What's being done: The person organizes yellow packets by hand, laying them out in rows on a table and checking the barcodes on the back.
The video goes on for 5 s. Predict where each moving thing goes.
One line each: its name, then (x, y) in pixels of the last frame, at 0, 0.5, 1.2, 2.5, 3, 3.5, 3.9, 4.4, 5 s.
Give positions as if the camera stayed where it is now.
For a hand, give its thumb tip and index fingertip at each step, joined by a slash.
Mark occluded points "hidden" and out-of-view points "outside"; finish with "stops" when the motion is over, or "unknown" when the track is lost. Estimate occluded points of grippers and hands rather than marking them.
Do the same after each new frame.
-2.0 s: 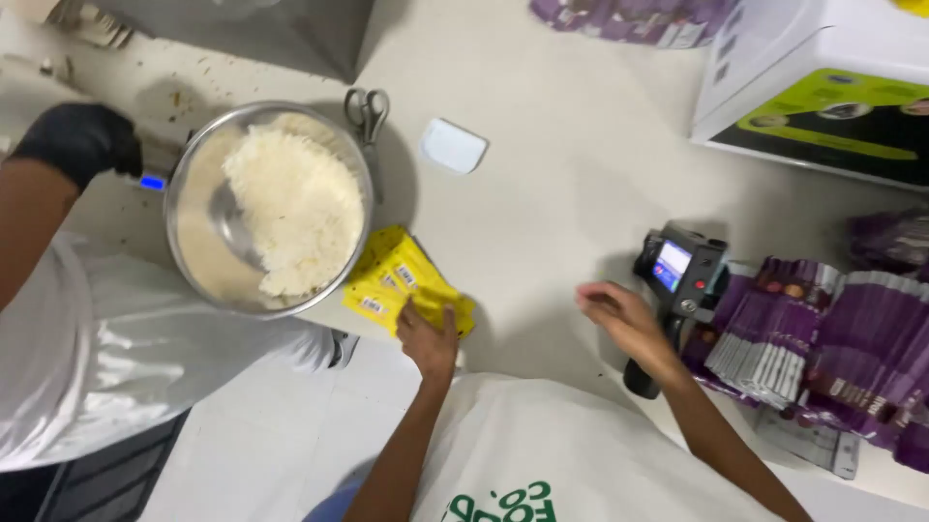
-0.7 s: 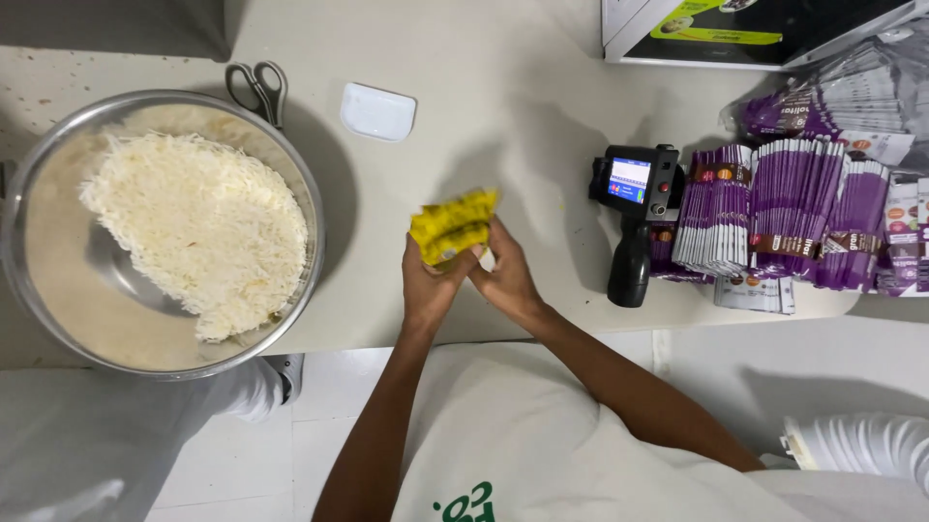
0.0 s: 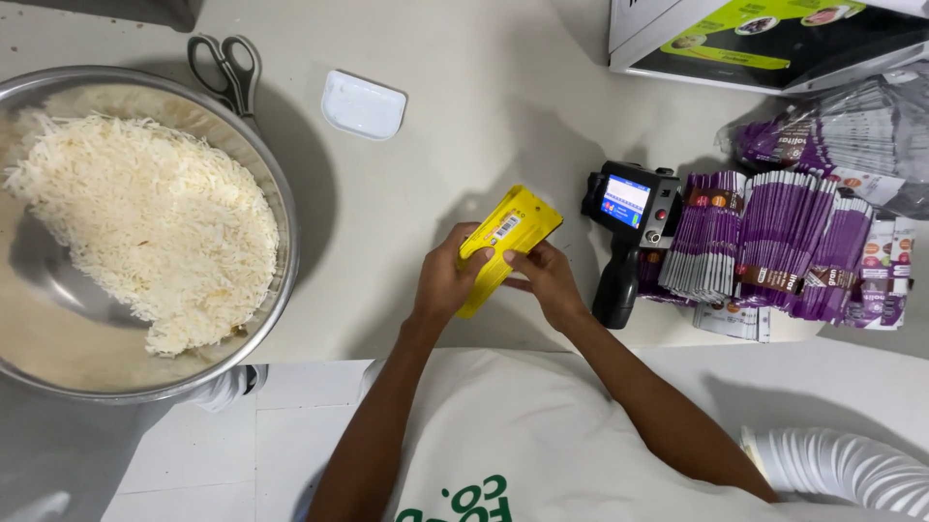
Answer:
black handheld inkjet printer: (627, 229) (628, 238) (619, 220) (635, 175) stops
small white plastic lid: (363, 106) (363, 106) (363, 106) (363, 106) (367, 107) (426, 125) (422, 120) (402, 110) (386, 111)
left hand: (494, 252)/(485, 230) (501, 294)/(491, 218) (501, 271)/(509, 214) (476, 258)/(431, 223) (396, 140)/(314, 85) (427, 167)/(385, 114) (413, 171)/(370, 132) (414, 141)/(365, 93) (468, 233)/(469, 219)
right hand: (498, 247)/(503, 242) (605, 255)/(636, 244) (604, 223)/(608, 221) (526, 251)/(548, 218) (519, 240)/(540, 202) (419, 170)/(431, 131) (414, 154)/(430, 125) (565, 119)/(503, 128) (634, 182)/(567, 188)

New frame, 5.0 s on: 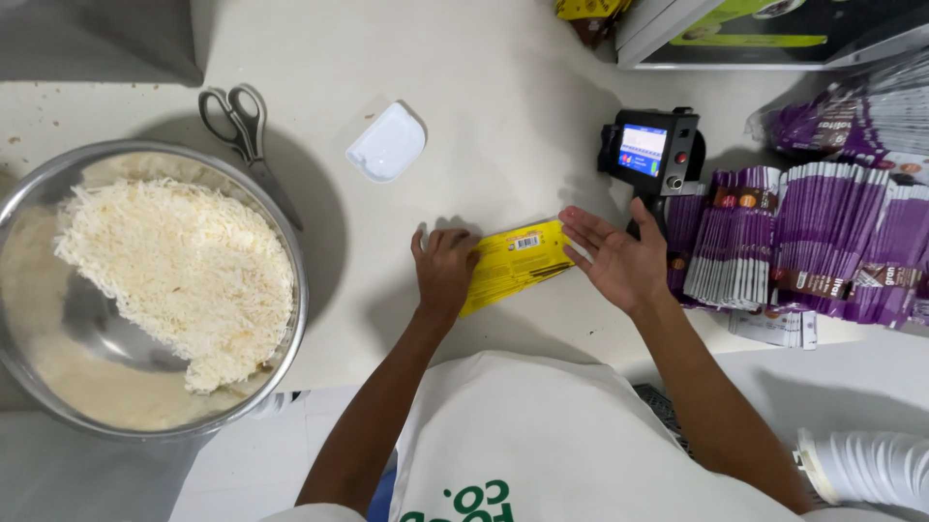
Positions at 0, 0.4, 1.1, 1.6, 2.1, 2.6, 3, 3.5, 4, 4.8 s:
single yellow packet: (508, 257) (511, 245) (490, 182) (487, 182) (488, 180) (489, 181) (493, 175) (493, 167) (489, 211) (489, 279)
left hand: (478, 254)/(478, 241) (483, 233)/(488, 231) (515, 225)/(502, 168) (516, 227)/(502, 167) (517, 226)/(502, 165) (517, 227)/(502, 166) (530, 170)/(508, 135) (481, 154)/(455, 134) (565, 146)/(550, 108) (511, 224)/(511, 234)
right hand: (640, 199)/(572, 207) (652, 200)/(582, 204) (518, 229)/(517, 198) (519, 229)/(516, 196) (522, 230)/(518, 197) (518, 227)/(519, 196) (542, 185)/(496, 192) (524, 210)/(532, 206) (540, 236)/(529, 233) (524, 204)/(520, 226)

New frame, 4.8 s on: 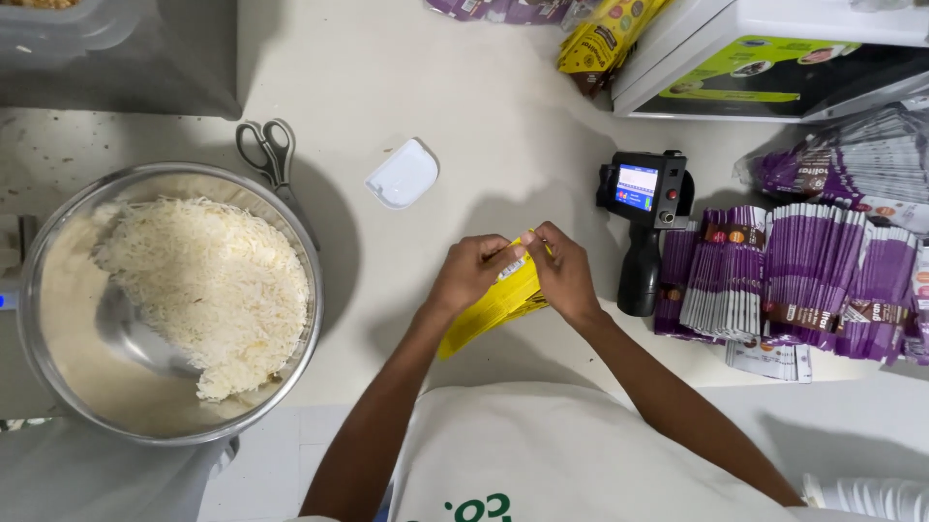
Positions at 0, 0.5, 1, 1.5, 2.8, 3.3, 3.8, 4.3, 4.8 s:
single yellow packet: (493, 300) (490, 314) (491, 308) (390, 336) stops
left hand: (515, 249)/(515, 259) (507, 263)/(517, 266) (502, 261)/(504, 279) (411, 312)/(401, 310) (482, 224)/(495, 193) (527, 267)/(505, 216) stops
right hand: (528, 230)/(524, 251) (525, 238)/(518, 256) (522, 244)/(513, 263) (520, 225)/(515, 221) (559, 210)/(559, 196) (538, 272)/(524, 249) stops

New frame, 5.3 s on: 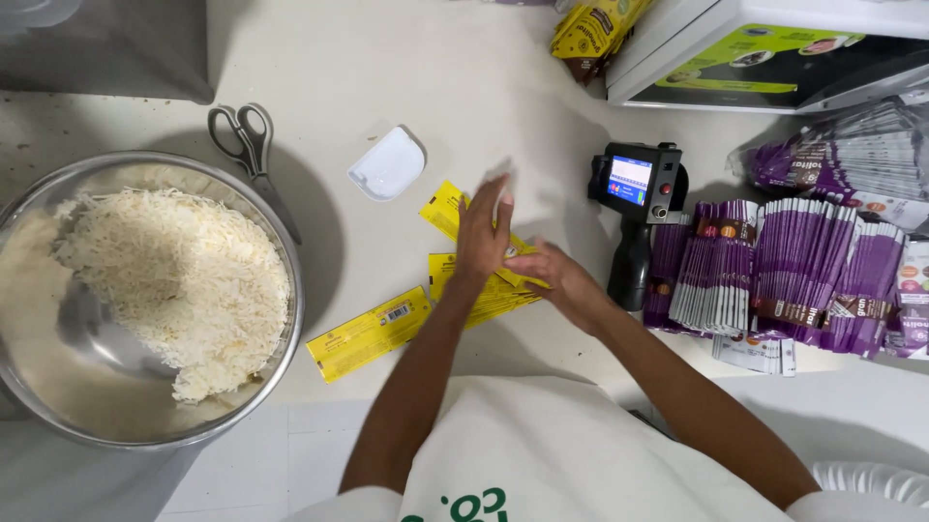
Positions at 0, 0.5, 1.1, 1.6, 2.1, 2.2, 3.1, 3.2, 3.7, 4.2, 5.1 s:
single yellow packet: (480, 233) (471, 230) (525, 285) (528, 292) (512, 210) (503, 205) (496, 205) (496, 202) (493, 203) (489, 198) (496, 203)
left hand: (508, 198)/(508, 174) (503, 232)/(503, 223) (540, 265)/(539, 248) (542, 273)/(544, 255) (513, 202)/(516, 180) (521, 228)/(520, 205) (520, 251)/(503, 210) (522, 253)/(505, 206) (525, 245)/(513, 205) stops
right hand: (543, 240)/(509, 258) (555, 234)/(548, 239) (561, 199)/(556, 195) (537, 238)/(543, 241) (541, 243)/(547, 242) (538, 236)/(544, 239) (503, 203)/(491, 170) (541, 246)/(525, 215) (534, 258)/(519, 221) (539, 261)/(523, 225) (530, 247)/(516, 210)

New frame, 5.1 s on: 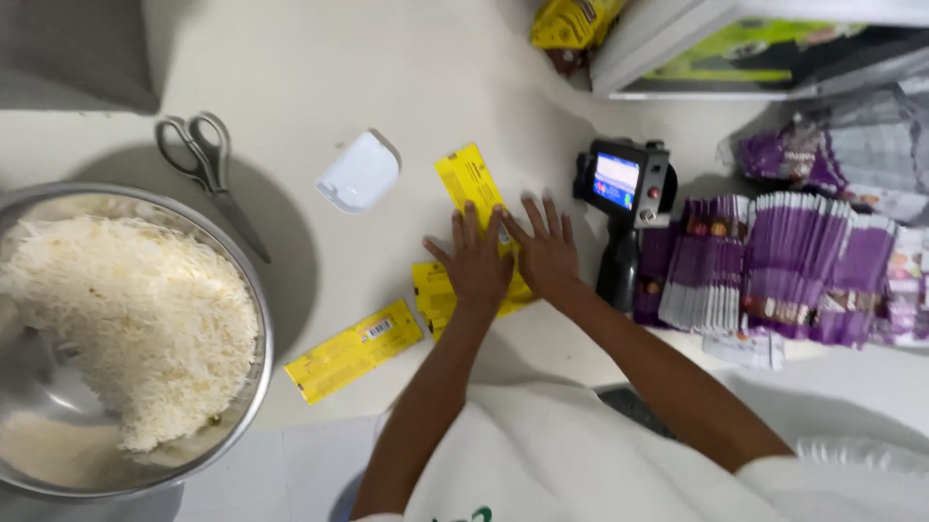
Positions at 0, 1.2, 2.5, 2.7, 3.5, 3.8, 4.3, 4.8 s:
single yellow packet: (353, 351) (353, 351) (353, 351) (353, 351) (353, 351) (353, 351) (347, 357) (402, 341)
single yellow packet: (480, 207) (481, 205) (473, 208) (472, 206) (434, 242) (444, 289) (462, 321) (479, 359)
left hand: (508, 255)/(498, 209) (491, 225)/(509, 207) (504, 241)/(499, 192) (504, 240)/(510, 214) (563, 214)/(546, 162) (502, 189)/(498, 159) (390, 324)/(380, 319) (422, 316)/(405, 301)
right hand: (518, 251)/(502, 213) (557, 221)/(556, 240) (529, 261)/(507, 228) (534, 244)/(537, 237) (507, 243)/(495, 241) (497, 274)/(481, 273) (498, 287)/(486, 276) (416, 302)/(422, 272)

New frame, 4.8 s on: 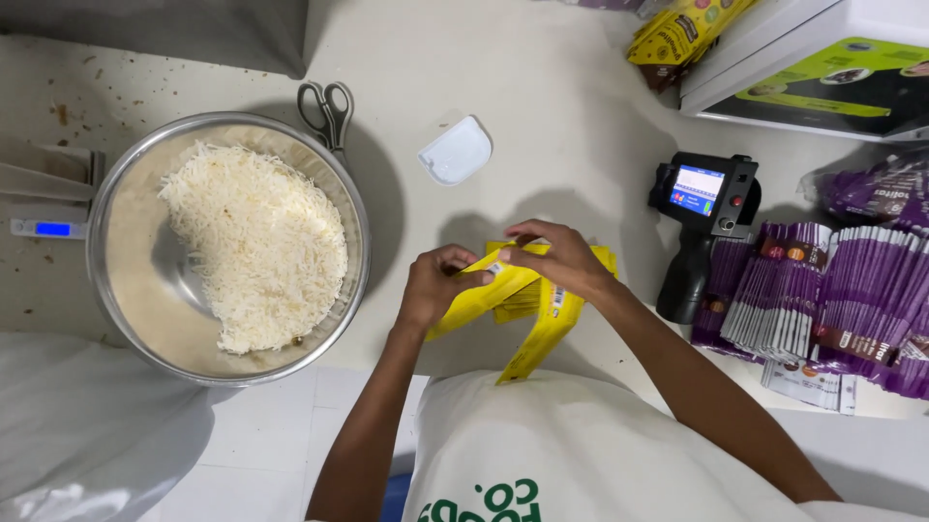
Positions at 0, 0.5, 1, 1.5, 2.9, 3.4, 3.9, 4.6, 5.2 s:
stack of yellow packets: (523, 300) (523, 300) (523, 300) (523, 300) (523, 300) (523, 300) (523, 300) (549, 295) (515, 287)
single yellow packet: (479, 293) (490, 299) (490, 291) (500, 283) (424, 291) (419, 297) stops
single yellow packet: hidden hidden hidden hidden (552, 262) (558, 268) (566, 211) (553, 194) (553, 194)
left hand: (497, 279)/(481, 265) (504, 259)/(518, 253) (511, 240)/(513, 262) (504, 239)/(510, 263) (422, 283)/(410, 256) (536, 261)/(530, 240) (545, 222)/(532, 192) (554, 293)/(525, 292) (515, 277)/(503, 278)
right hand: (500, 257)/(505, 237) (524, 246)/(516, 255) (524, 239)/(513, 253) (522, 236)/(519, 249) (604, 221)/(605, 215) (594, 278)/(599, 254) (596, 225)/(595, 213) (538, 303)/(557, 281) (561, 289)/(550, 258)

